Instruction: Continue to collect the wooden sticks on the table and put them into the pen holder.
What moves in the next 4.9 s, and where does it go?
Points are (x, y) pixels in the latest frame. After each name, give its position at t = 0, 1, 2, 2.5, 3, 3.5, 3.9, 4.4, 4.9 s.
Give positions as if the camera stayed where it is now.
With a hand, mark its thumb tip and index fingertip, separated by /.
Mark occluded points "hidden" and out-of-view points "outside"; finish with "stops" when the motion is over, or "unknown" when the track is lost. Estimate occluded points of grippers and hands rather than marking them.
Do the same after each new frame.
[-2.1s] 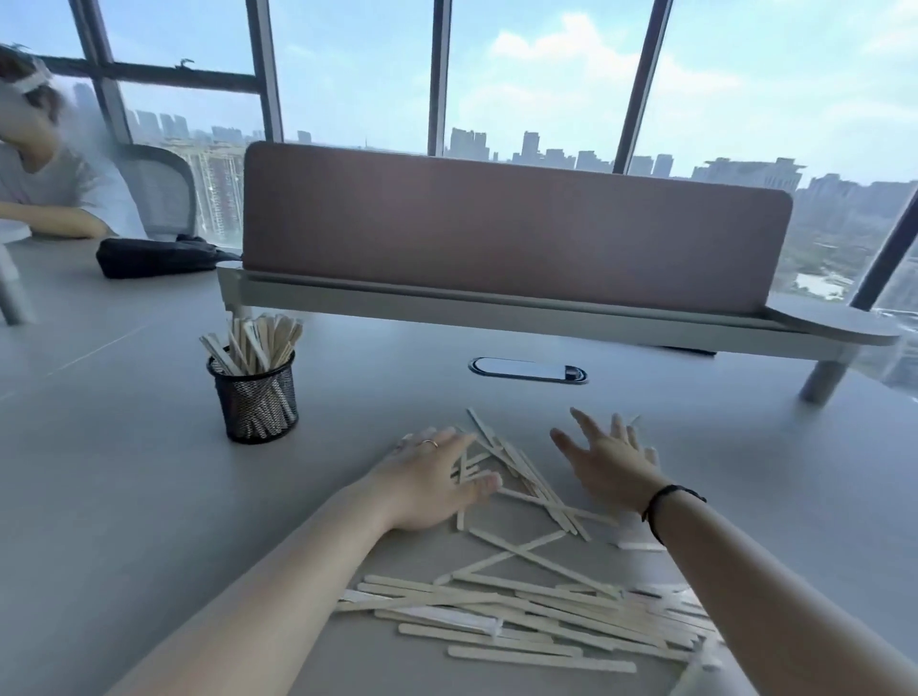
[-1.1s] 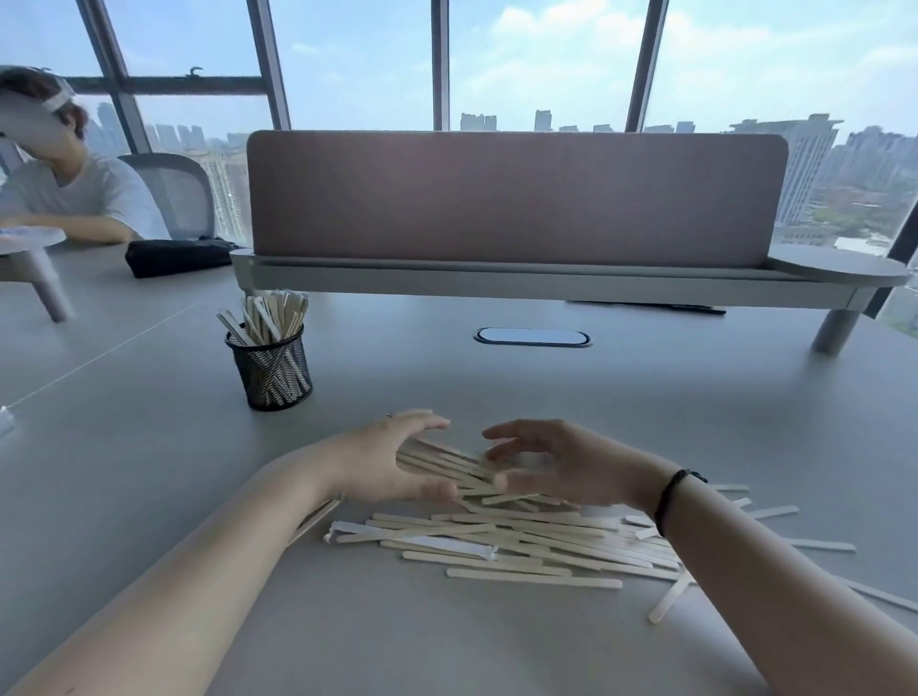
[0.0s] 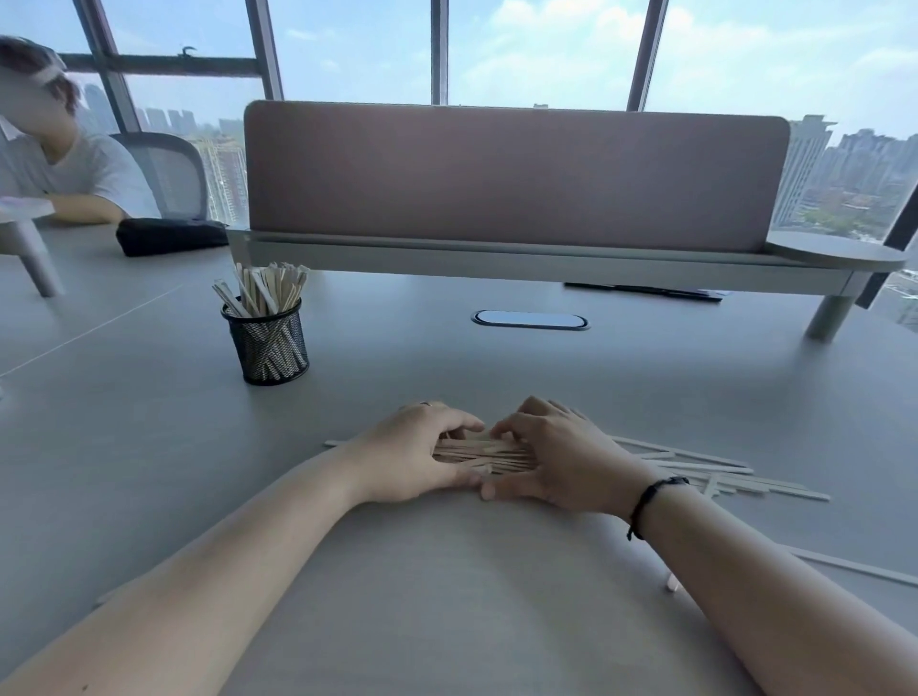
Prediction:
bunch of wooden sticks with a white wrapped one: (452, 453) (458, 429) (431, 369) (425, 336) (397, 373) (385, 412) (317, 371) (213, 276) (224, 293)
bunch of wooden sticks: (502, 453) (500, 430) (539, 382) (581, 306) (549, 365) (548, 402) (460, 369) (303, 331) (247, 261)
left hand: (485, 473)/(486, 420) (479, 432)/(474, 414) (455, 373)/(404, 399) (434, 351)/(456, 377) (439, 356)/(398, 401) (418, 333)/(377, 378) (306, 268)/(283, 319) (174, 198)/(175, 233) (199, 206)/(224, 203)
right hand: (481, 490)/(488, 434) (474, 448)/(520, 430) (547, 389)/(594, 411) (542, 311)/(578, 365) (516, 325)/(539, 368) (520, 318)/(560, 363) (446, 263)/(491, 303) (322, 211)/(344, 281) (278, 164)/(277, 201)

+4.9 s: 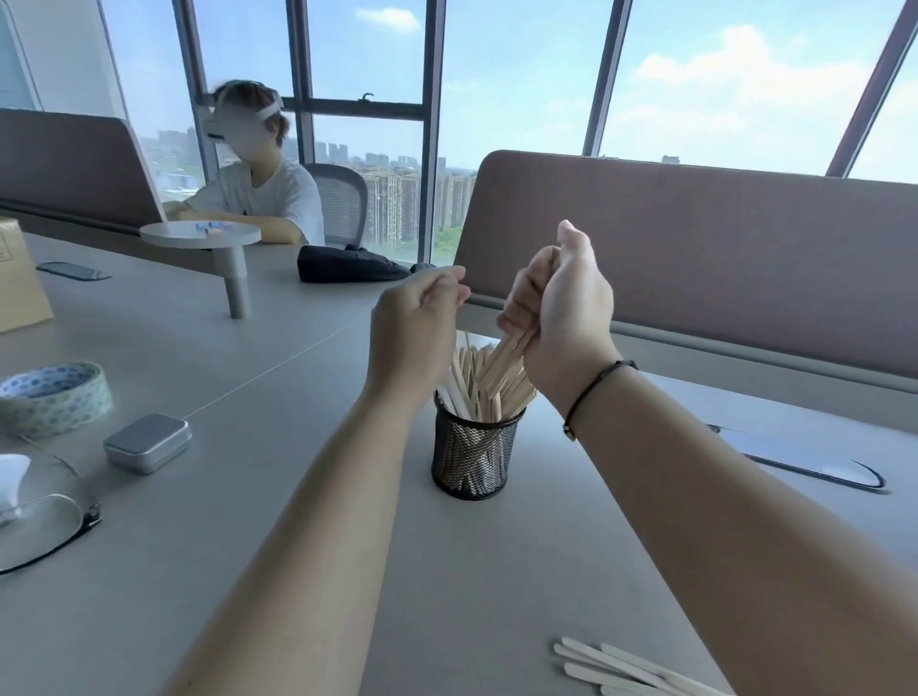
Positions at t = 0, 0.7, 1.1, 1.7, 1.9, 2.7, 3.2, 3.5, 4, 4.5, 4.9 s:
bunch of wooden sticks: (505, 362) (491, 390) hidden hidden hidden hidden hidden hidden hidden hidden hidden
left hand: (445, 276)/(467, 271) (470, 335)/(483, 360) (470, 303)/(464, 304) (514, 316)/(482, 304) (544, 333)/(533, 303) outside/(644, 576) outside/(780, 621) outside outside/(818, 681) outside/(762, 657) outside/(883, 663)
right hand: (557, 236)/(558, 287) (492, 353)/(480, 365) (470, 409)/(515, 353) (513, 345)/(518, 402) (603, 439)/(605, 465) outside outside outside/(893, 664) outside outside outside

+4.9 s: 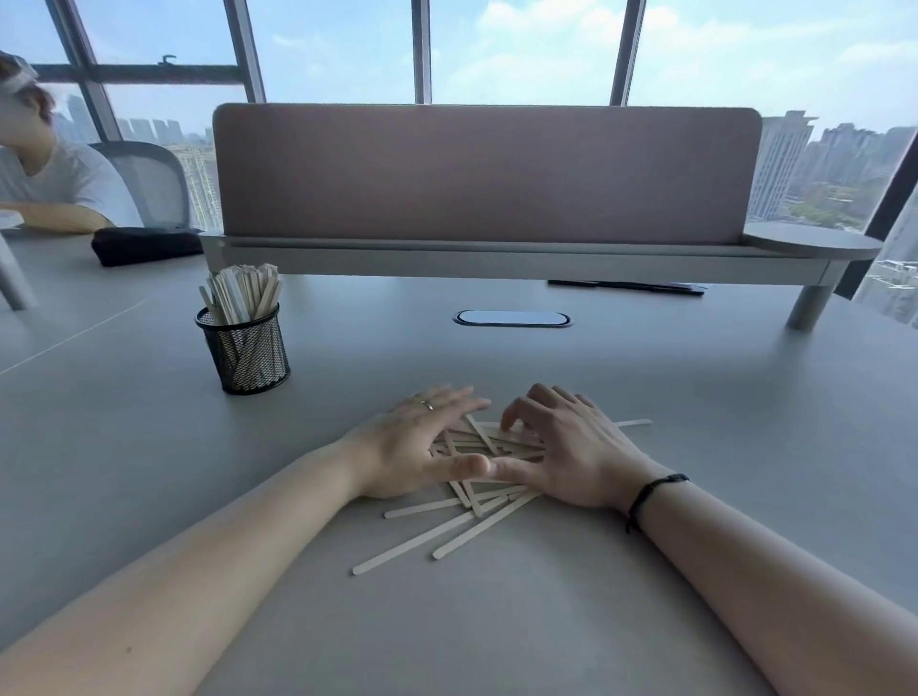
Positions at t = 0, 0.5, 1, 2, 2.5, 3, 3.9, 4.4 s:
bunch of wooden sticks: (456, 452) (453, 454) (442, 448) (457, 449) (456, 446) (457, 439) (437, 407) (314, 328)
bunch of wooden sticks: (509, 445) (531, 451) (504, 451) (512, 450) (504, 445) (505, 440) (528, 406) (505, 366)
left hand: (488, 463)/(488, 401) (454, 454)/(446, 415) (451, 459)/(443, 409) (457, 456)/(461, 430) (473, 463)/(467, 439) (466, 445)/(460, 431) (449, 406)/(407, 402) (359, 323)/(321, 369)
right hand: (485, 462)/(501, 429) (561, 468)/(553, 404) (482, 500)/(493, 413) (482, 479)/(489, 430) (475, 464)/(518, 444) (474, 456)/(519, 439) (497, 409)/(542, 406) (474, 291)/(509, 364)

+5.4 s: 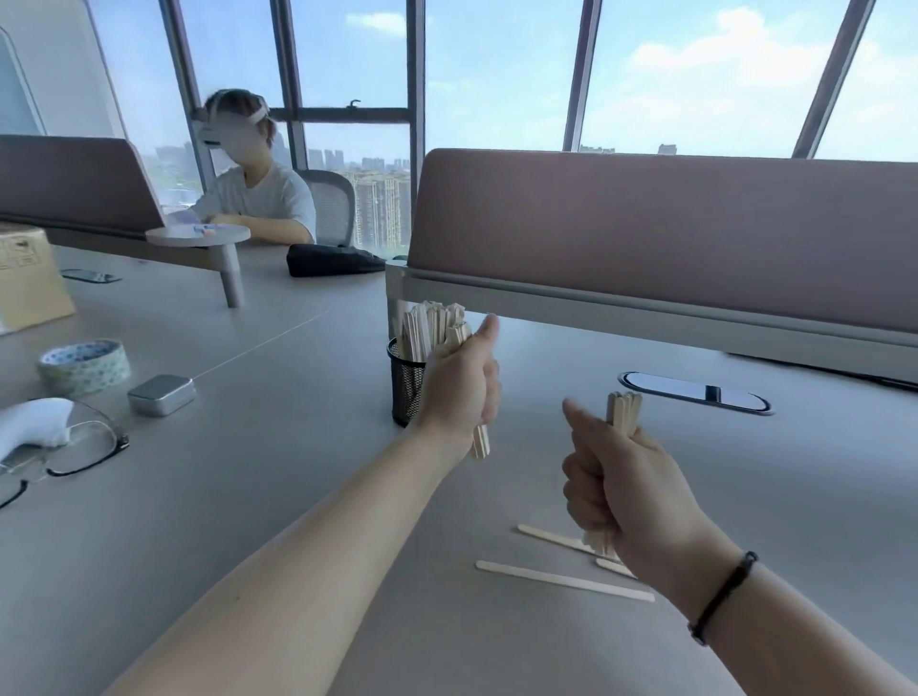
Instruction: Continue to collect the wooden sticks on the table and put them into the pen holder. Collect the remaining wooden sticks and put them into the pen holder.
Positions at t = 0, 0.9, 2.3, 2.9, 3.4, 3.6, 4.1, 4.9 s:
bunch of wooden sticks: (472, 402) (421, 335) hidden hidden hidden hidden hidden hidden
bunch of wooden sticks: (614, 466) (463, 291) (440, 335) hidden hidden hidden hidden hidden
small bunch of wooden sticks: hidden hidden hidden (575, 565) (622, 576) (611, 561) (618, 535) (611, 478)
small bunch of wooden sticks: hidden hidden hidden (741, 609) (759, 619) (746, 613) (750, 603) (739, 594)
left hand: (496, 323)/(464, 370) (420, 247)/(420, 268) (420, 285)/(438, 302) (639, 461)/(627, 433) (630, 605)/(636, 572) (597, 571)/(590, 557) (613, 529)/(596, 529) (596, 479)/(595, 499)
right hand: (563, 411)/(622, 460) (461, 227)/(476, 285) (428, 319)/(426, 295) (643, 465)/(627, 430) (753, 633)/(734, 582) (746, 616)/(741, 600) (754, 612)/(776, 621) (752, 593)/(756, 602)

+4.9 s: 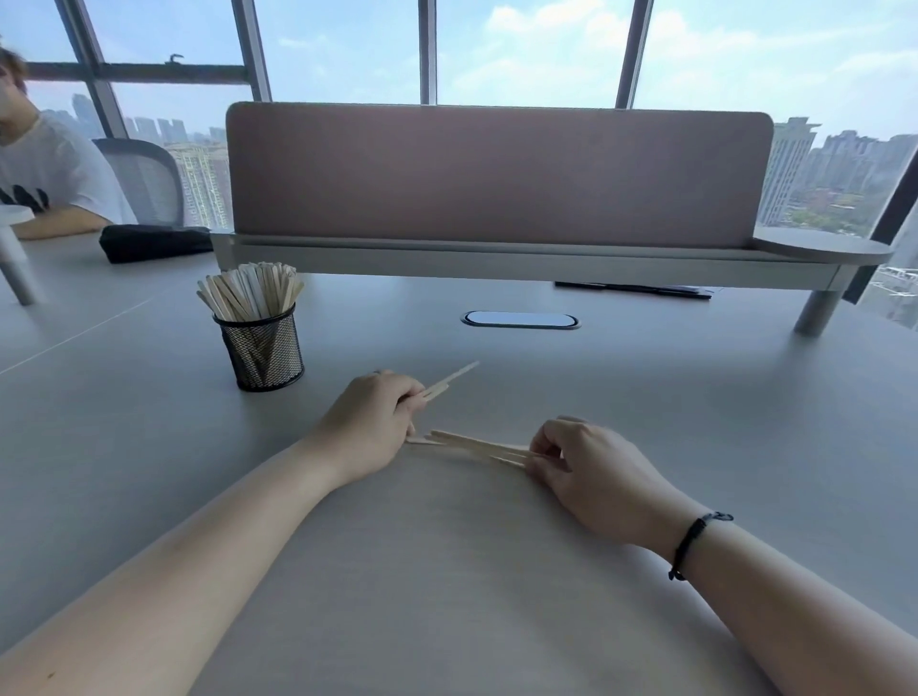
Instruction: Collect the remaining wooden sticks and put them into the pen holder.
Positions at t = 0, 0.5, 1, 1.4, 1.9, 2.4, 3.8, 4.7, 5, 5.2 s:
small bunch of wooden sticks: (427, 392) (513, 417) (503, 428) (514, 449) (511, 454) (466, 326) (403, 396) (382, 400) (389, 414) (370, 425)
small bunch of wooden sticks: (509, 451) (575, 384) (565, 391) (559, 397) (562, 392) (589, 373) (513, 427) (496, 427) (495, 418) (462, 424)
single wooden stick: hidden (569, 481) (553, 465) (547, 460) (542, 470) (527, 464) (500, 460) hidden hidden hidden
left hand: (416, 396)/(418, 413) (535, 460)/(508, 432) (512, 449)/(502, 451) (505, 439)/(506, 440) (485, 445)/(498, 439) (465, 335)/(457, 360) (435, 325)/(405, 370) (419, 335)/(385, 378) (416, 317)/(393, 389) (367, 302)/(357, 367)
right hand: (529, 451)/(533, 457) (593, 401)/(587, 419) (578, 403)/(573, 427) (568, 406)/(558, 423) (568, 399)/(551, 419) (593, 384)/(604, 412) (511, 456)/(516, 460) (469, 334)/(527, 372) (511, 304)/(526, 383) (467, 337)/(498, 366)

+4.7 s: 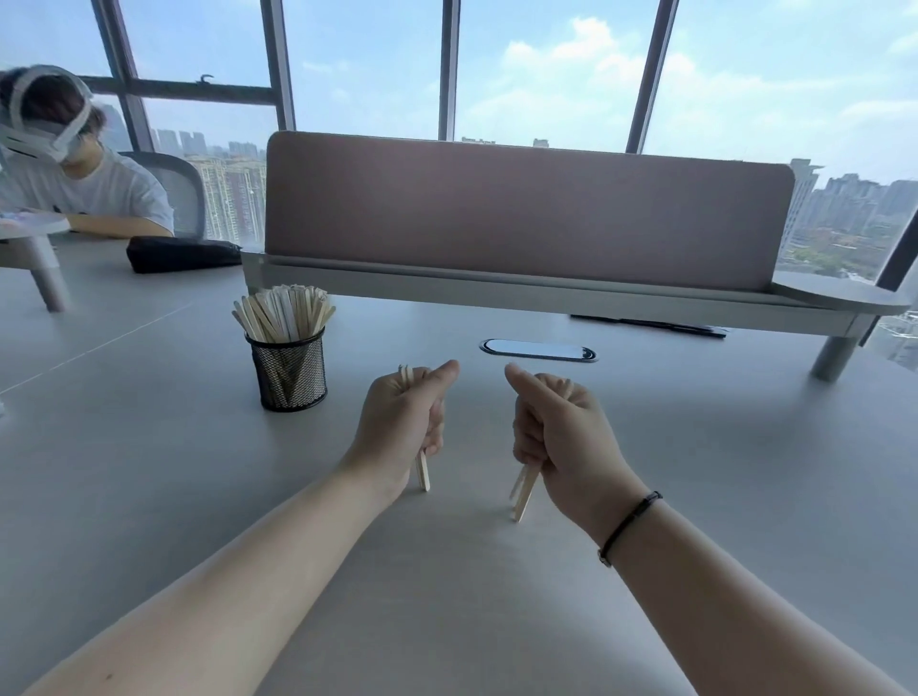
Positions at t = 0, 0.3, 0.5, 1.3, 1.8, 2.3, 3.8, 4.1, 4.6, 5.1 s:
black mesh pen holder: (290, 370) (290, 370) (290, 370) (290, 370) (290, 370) (290, 370) (427, 413) (438, 407) (435, 358) (432, 343)
small bunch of wooden sticks: (416, 431) (426, 447) (407, 457) (293, 298) hidden hidden hidden hidden hidden hidden
small bunch of wooden sticks: (534, 466) (536, 458) (503, 462) (301, 289) (288, 306) hidden hidden hidden hidden hidden
left hand: (453, 367)/(420, 409) (454, 350)/(427, 421) (407, 333)/(393, 396) (279, 262)/(292, 257) (262, 271)/(285, 284) (249, 290)/(284, 288) (431, 437)/(404, 388) (447, 426)/(417, 379) (425, 369)/(425, 334) (427, 350)/(415, 323)
right hand: (504, 370)/(562, 410) (548, 343)/(559, 421) (500, 372)/(531, 402) (313, 209)/(296, 220) (287, 262)/(268, 273) (257, 304)/(267, 280) (440, 437)/(454, 386) (438, 424)/(464, 393) (438, 367)/(461, 350) (438, 349)/(459, 338)

